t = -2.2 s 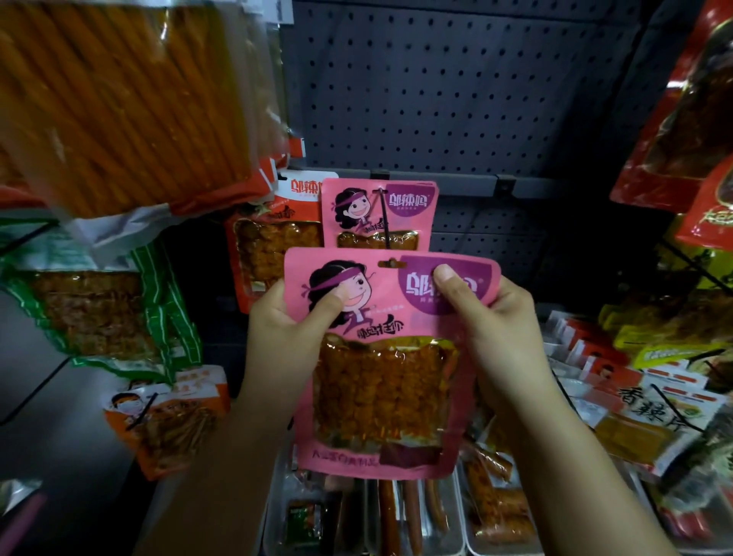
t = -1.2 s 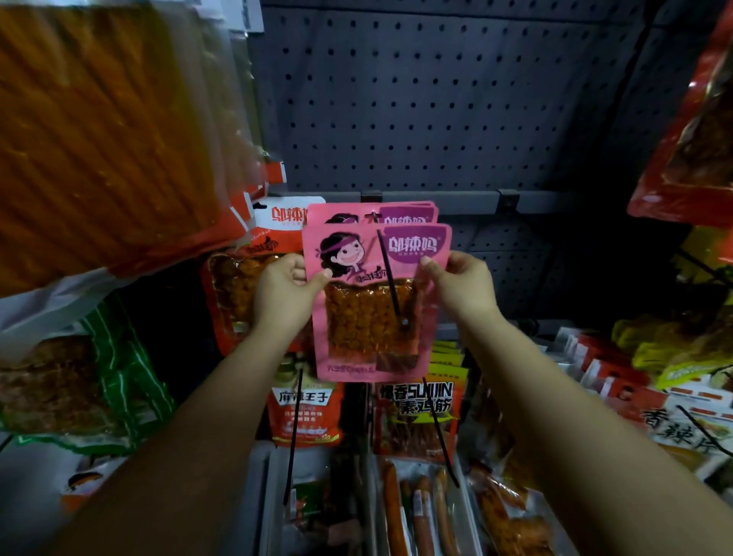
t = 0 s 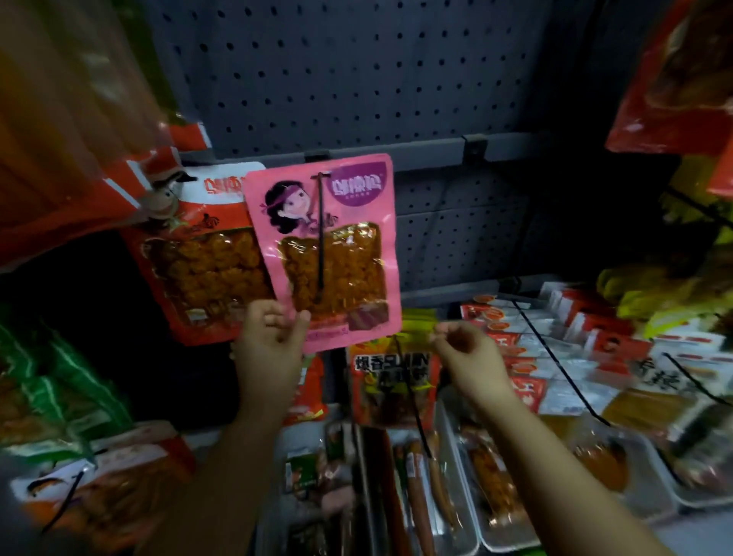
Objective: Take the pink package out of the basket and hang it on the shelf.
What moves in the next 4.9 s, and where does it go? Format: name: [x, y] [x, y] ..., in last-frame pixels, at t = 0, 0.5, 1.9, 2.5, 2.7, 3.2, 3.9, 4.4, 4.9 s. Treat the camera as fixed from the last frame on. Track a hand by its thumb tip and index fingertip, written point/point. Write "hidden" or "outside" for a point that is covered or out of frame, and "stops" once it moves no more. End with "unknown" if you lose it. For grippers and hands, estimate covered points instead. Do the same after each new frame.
pink snack package: hidden outside outside outside outside outside [261, 431] [279, 423] [236, 430]
pink snack package: hidden outside outside outside [661, 487] [443, 472] [406, 483] [403, 477] [389, 392]
left hand: [307, 311]/[291, 314] outside outside outside/[586, 515] [446, 483]/[467, 484] [221, 341]/[257, 302] [267, 284]/[279, 292] [258, 299]/[266, 310] [273, 262]/[276, 263]
right hand: [430, 339]/[429, 333] outside outside outside outside/[693, 434] [486, 434]/[456, 405] [440, 447]/[426, 421] [440, 446]/[429, 437] [416, 357]/[416, 359]

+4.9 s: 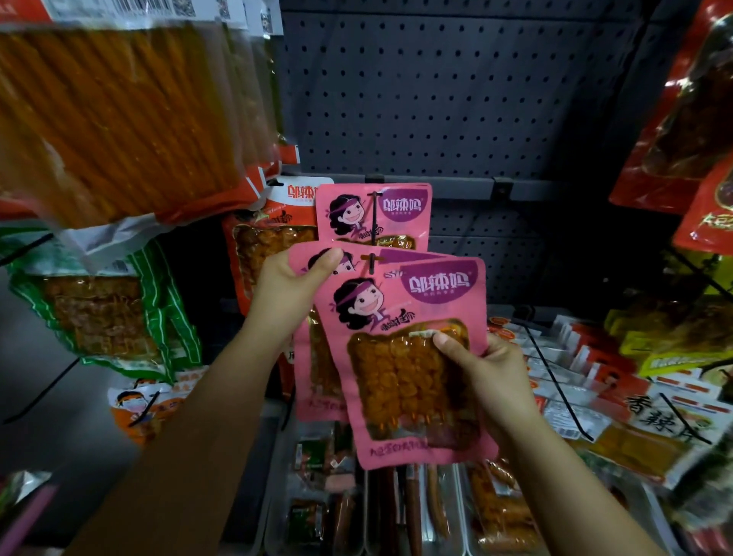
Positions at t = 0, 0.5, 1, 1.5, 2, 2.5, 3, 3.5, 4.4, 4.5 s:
pink snack package: [323, 327] [340, 264] [340, 249] [348, 252] [348, 252] [348, 252] [348, 252] hidden hidden hidden
pink snack package: [407, 365] [406, 298] [402, 285] [380, 380] [356, 381] [353, 346] [361, 304] [368, 260] stops
left hand: [340, 250]/[343, 250] [342, 214]/[339, 207] [343, 202]/[327, 202] [356, 299]/[361, 299] [325, 307]/[332, 303] [324, 277]/[331, 277] [325, 267]/[326, 258] [337, 217]/[331, 221] [332, 276]/[323, 280] [331, 285]/[319, 284]
right hand: [432, 339]/[431, 342] [422, 272]/[427, 275] [419, 262]/[426, 262] [415, 355]/[411, 350] [423, 288]/[412, 297] [415, 263]/[407, 275] [422, 264]/[418, 260] [411, 213]/[417, 221] [412, 290]/[421, 303] [413, 300]/[424, 309]

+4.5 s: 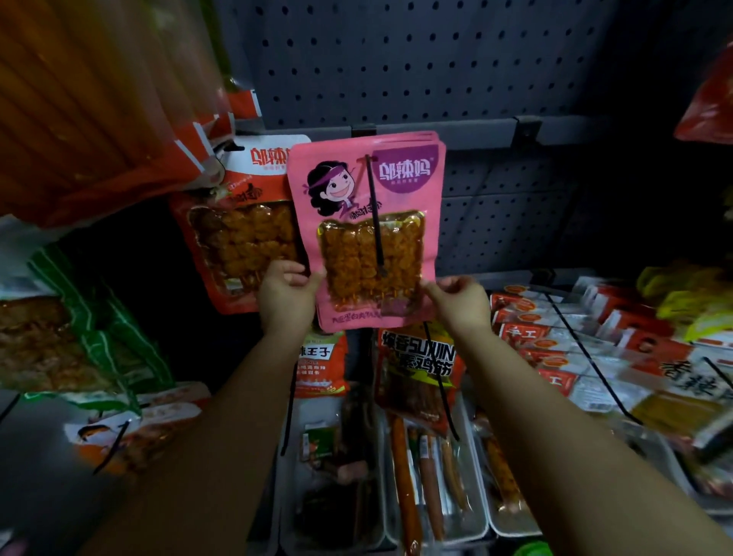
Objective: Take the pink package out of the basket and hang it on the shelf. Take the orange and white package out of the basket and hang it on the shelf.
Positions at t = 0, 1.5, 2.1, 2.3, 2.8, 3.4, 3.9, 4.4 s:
orange and white snack package: hidden outside outside outside outside [624, 380] [669, 374] [647, 334]
orange and white snack package: hidden outside outside outside outside [694, 447] [719, 459] [697, 418]
left hand: [321, 270]/[306, 270] outside outside outside outside [564, 291]/[562, 257] [695, 258]/[727, 274] [689, 232]/[717, 239]
right hand: [420, 278]/[433, 287] outside outside outside outside outside/[710, 346] outside outside/[732, 350]

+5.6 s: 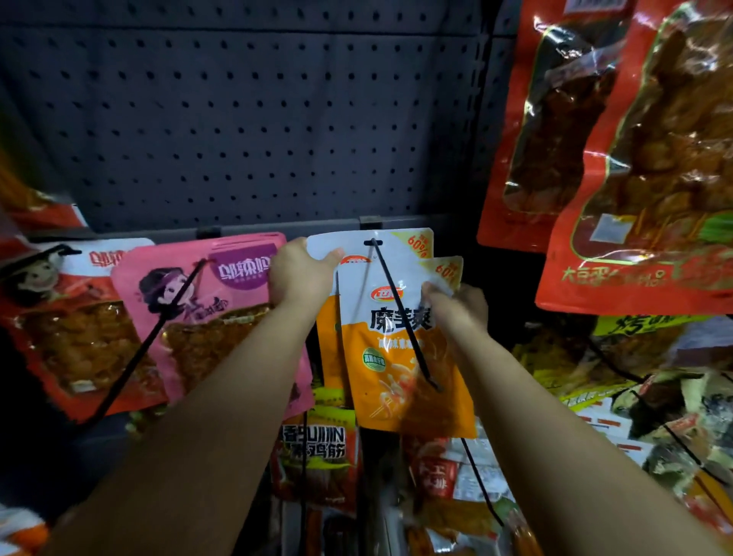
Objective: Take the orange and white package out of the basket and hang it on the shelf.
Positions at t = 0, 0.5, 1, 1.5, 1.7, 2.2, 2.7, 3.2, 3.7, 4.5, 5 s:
orange and white snack package: [349, 292] [356, 299] [398, 345] [398, 345] [398, 345] [398, 345] hidden hidden hidden hidden hidden
orange and white snack package: [403, 342] [423, 398] outside outside outside [403, 392] [374, 309] [369, 308] [375, 307] stops
left hand: [339, 243]/[319, 249] [344, 255]/[301, 239] [377, 412]/[391, 392] [375, 381]/[395, 379] [366, 380]/[385, 380] [326, 321]/[320, 318] [322, 260]/[310, 274] [325, 333]/[314, 348] [332, 345]/[316, 356] outside outside
right hand: [425, 284]/[424, 299] [443, 317]/[447, 321] [490, 422]/[464, 430] [494, 377]/[478, 386] [475, 378]/[463, 388] [447, 317]/[445, 320] [413, 253]/[419, 265] [410, 346]/[414, 354] [430, 365]/[437, 363] outside outside

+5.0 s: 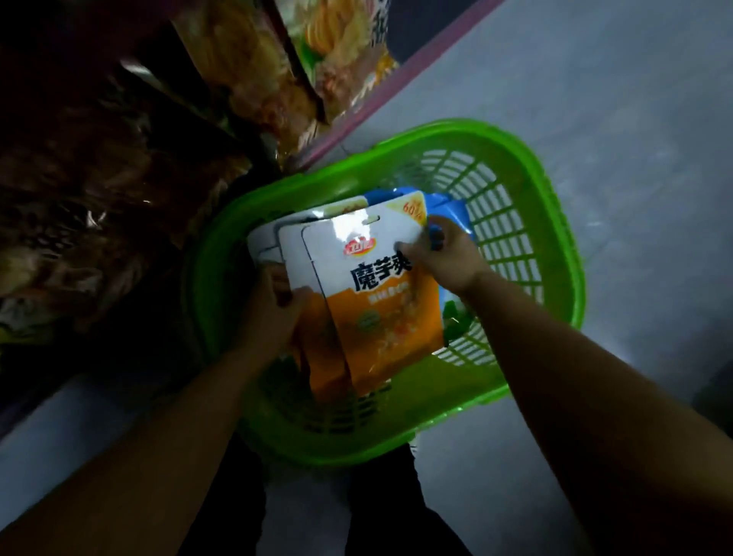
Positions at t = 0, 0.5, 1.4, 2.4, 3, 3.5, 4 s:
orange and white snack package: [312, 310] [328, 285] hidden hidden hidden hidden hidden
orange and white snack package: [378, 290] [431, 306] hidden hidden hidden hidden hidden
left hand: [306, 290]/[293, 273] [305, 263]/[305, 245] unknown
right hand: [399, 249]/[421, 227] [483, 275]/[478, 271] unknown

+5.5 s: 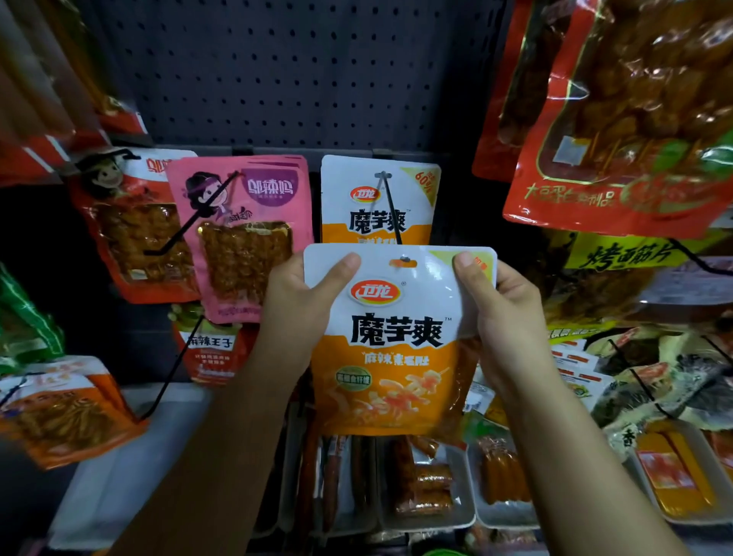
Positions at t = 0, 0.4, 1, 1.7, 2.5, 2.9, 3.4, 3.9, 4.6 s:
orange and white snack package: [395, 339] [385, 297] [371, 232] stops
orange and white snack package: hidden hidden hidden hidden outside outside outside outside [488, 398]
orange and white snack package: hidden hidden hidden hidden outside outside outside outside [556, 414]
left hand: [352, 255]/[358, 250] [335, 251]/[334, 249] [339, 186]/[324, 199] [334, 252]/[319, 226] outside outside outside outside [455, 344]/[482, 342]
right hand: [459, 255]/[438, 262] [445, 250]/[441, 254] [420, 186]/[419, 197] [418, 282]/[434, 278] outside outside outside outside [617, 401]/[630, 407]

